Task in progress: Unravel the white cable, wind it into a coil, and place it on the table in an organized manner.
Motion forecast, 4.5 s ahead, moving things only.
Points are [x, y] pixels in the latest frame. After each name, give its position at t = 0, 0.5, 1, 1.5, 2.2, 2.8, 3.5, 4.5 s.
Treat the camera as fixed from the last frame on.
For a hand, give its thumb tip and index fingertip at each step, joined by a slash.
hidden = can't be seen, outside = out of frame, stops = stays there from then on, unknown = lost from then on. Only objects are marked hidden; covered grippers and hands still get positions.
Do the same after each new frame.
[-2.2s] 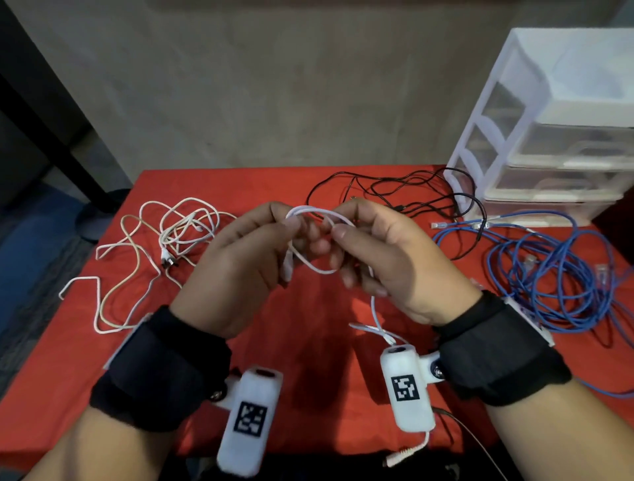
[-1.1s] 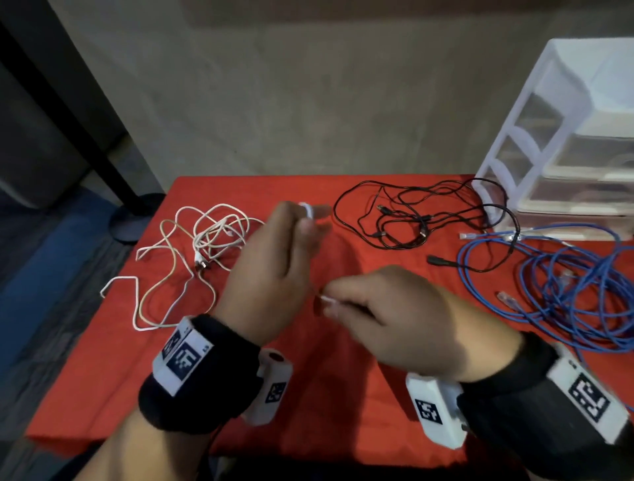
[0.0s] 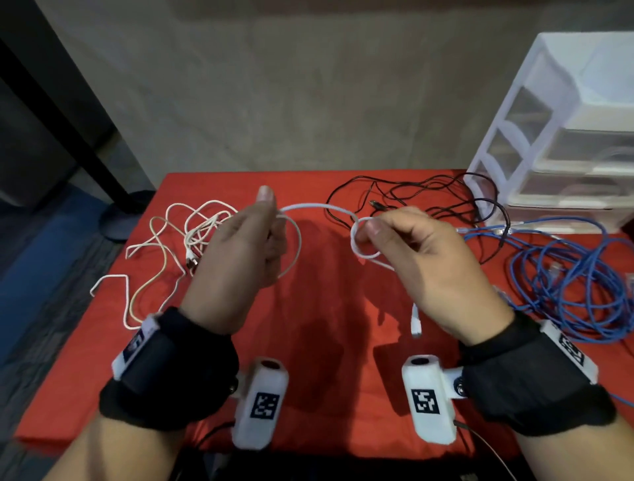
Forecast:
white USB cable: [317, 223] [355, 240] [341, 251] [325, 241] [291, 221] [355, 251] [317, 238] [338, 239]
left hand: [270, 186]/[274, 234] [347, 237]/[341, 245] [321, 225]/[310, 254] [303, 218]/[295, 247] [261, 194]/[261, 213] [329, 232]/[327, 266] [287, 205]/[304, 233] [318, 213]/[329, 245]
right hand: [373, 224]/[360, 238] [373, 218]/[368, 216] [363, 227]/[371, 235] [351, 235]/[365, 191] [427, 202]/[414, 204] [346, 255]/[345, 260] [367, 254]/[358, 256] [330, 263]/[321, 267]

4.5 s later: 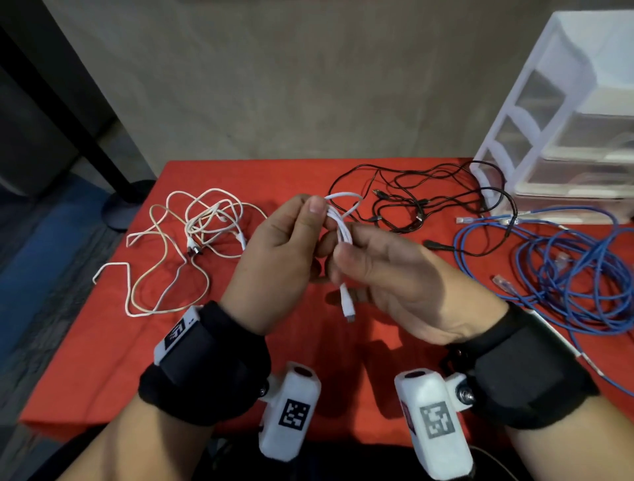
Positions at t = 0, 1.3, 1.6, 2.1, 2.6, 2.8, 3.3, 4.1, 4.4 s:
white USB cable: [341, 226] [339, 219] [342, 224] [290, 196] [329, 197] [339, 213] [327, 206] [335, 212] [331, 222]
left hand: [320, 200]/[332, 233] [307, 184]/[328, 202] [307, 182]/[335, 208] [250, 159]/[274, 177] [292, 178]/[322, 181] [307, 188]/[335, 197] [290, 186]/[321, 191] [303, 191]/[337, 205] [303, 191]/[333, 212]
right hand: [332, 250]/[323, 255] [382, 214]/[360, 202] [354, 236]/[336, 238] [342, 269]/[339, 247] [366, 225]/[359, 221] [376, 222]/[376, 208] [368, 221]/[336, 221] [339, 245]/[334, 231] [335, 250]/[352, 222]

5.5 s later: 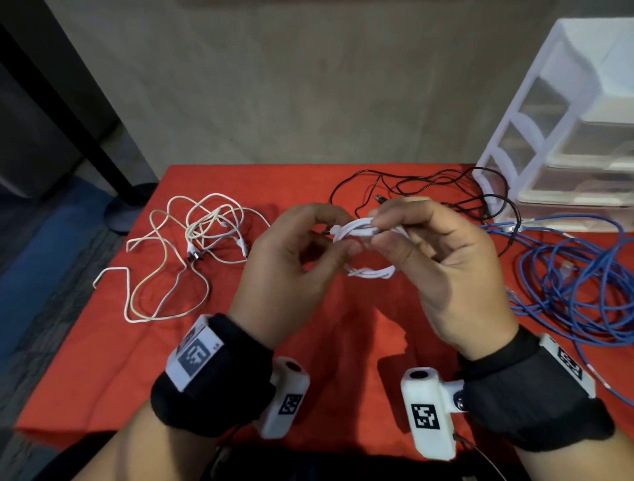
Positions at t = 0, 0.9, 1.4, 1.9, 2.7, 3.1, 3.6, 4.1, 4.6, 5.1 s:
white USB cable: [367, 246] [361, 257] [356, 269] [354, 271] [349, 270] [350, 272] [345, 267] [335, 266] [191, 352] [178, 361]
cream USB cable: [160, 262] [160, 262] [160, 262] [160, 262] [160, 262] [160, 262] [160, 262] [160, 262] [160, 262] [132, 236]
left hand: [354, 245]/[348, 227] [343, 235]/[345, 227] [352, 246]/[343, 249] [347, 251]/[353, 246] [339, 246]/[345, 238] [340, 252]/[336, 248] [330, 249]/[330, 242] [319, 244]/[326, 238] [161, 297]/[173, 285] [140, 277]/[137, 278]
right hand: [378, 237]/[382, 229] [382, 241]/[368, 219] [371, 251]/[362, 243] [362, 250]/[363, 232] [357, 264]/[346, 222] [363, 264]/[359, 259] [361, 258]/[351, 252] [342, 276]/[332, 254] [186, 378]/[159, 371] [179, 333]/[164, 326]

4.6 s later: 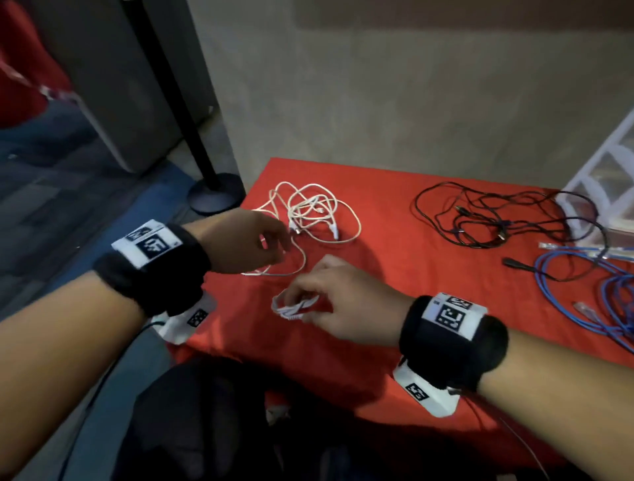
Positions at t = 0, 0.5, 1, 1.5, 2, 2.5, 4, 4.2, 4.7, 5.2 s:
white USB cable: [294, 304] [279, 311] [279, 311] [279, 311] [279, 311] hidden hidden hidden hidden hidden
cream USB cable: [272, 213] [266, 205] [423, 95] [507, 130] [479, 227] [478, 189] [456, 262] [443, 259] [496, 239] [457, 222]
thin tangled white cable: [314, 211] [314, 211] [330, 206] [347, 218] stops
left hand: [283, 255]/[291, 247] [265, 238]/[262, 238] [407, 72]/[398, 71] [385, 156]/[375, 176] [478, 174]/[471, 191] [375, 177]/[374, 200] [410, 159]/[409, 180] [401, 158]/[422, 175] [460, 205]/[464, 236] [437, 162]/[461, 168]
right hand: [301, 318]/[284, 307] [297, 284]/[286, 276] [437, 94]/[417, 101] outside [472, 191]/[456, 177] [496, 267]/[492, 205] [490, 211]/[475, 221] [441, 239]/[438, 257] [514, 179]/[500, 192] [483, 191]/[464, 206]

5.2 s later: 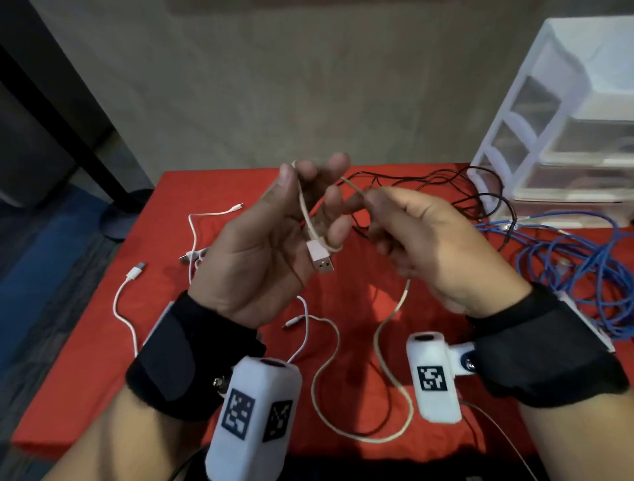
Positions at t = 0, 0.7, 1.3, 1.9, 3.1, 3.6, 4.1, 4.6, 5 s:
cream USB cable: [342, 238] [342, 214] [331, 225] [322, 209] [339, 249] [322, 204] [292, 222] [346, 206] [264, 184]
left hand: [293, 172]/[318, 177] [315, 192]/[310, 208] [300, 203]/[301, 211] [279, 185]/[275, 194] [329, 207]/[335, 230] [284, 175]/[290, 194] [233, 134]/[254, 143] [322, 189]/[332, 223] [234, 140]/[252, 157]
right hand: [368, 193]/[351, 214] [365, 208]/[365, 216] [352, 221]/[355, 231] [381, 197]/[373, 210] [347, 247]/[348, 256] [361, 224]/[359, 228] [335, 249]/[330, 276] [392, 176]/[399, 190] [345, 234]/[342, 245]

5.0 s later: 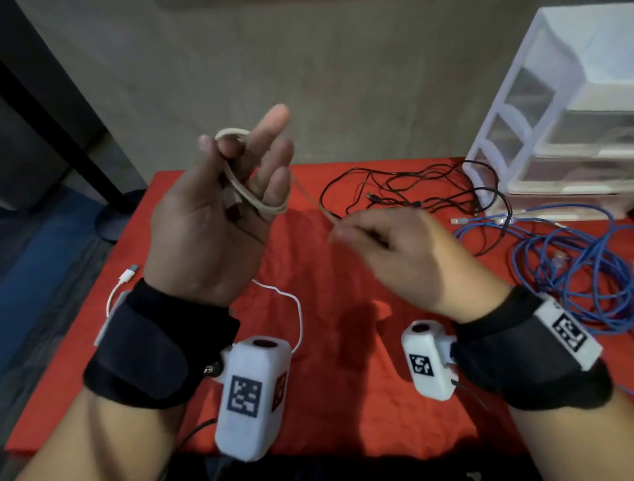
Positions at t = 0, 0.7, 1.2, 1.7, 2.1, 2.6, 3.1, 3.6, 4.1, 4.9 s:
cream USB cable: [253, 183] [326, 192] [355, 214] [355, 212] [302, 187] [332, 196] [241, 173] [317, 187] [313, 199] [344, 247]
left hand: [220, 139]/[238, 156] [286, 168]/[303, 190] [324, 186]/[339, 221] [315, 193]/[330, 215] [251, 150]/[269, 179] [292, 171]/[308, 197] [196, 142]/[224, 159] [284, 167]/[307, 177] [278, 171]/[300, 183] [328, 174]/[332, 213]
right hand: [338, 232]/[335, 244] [364, 194]/[359, 178] [374, 175]/[356, 177] [333, 241]/[332, 173] [354, 228]/[348, 209] [311, 251]/[323, 253] [406, 210]/[401, 210] [349, 214]/[356, 197] [337, 242]/[320, 230] [341, 201]/[346, 197]

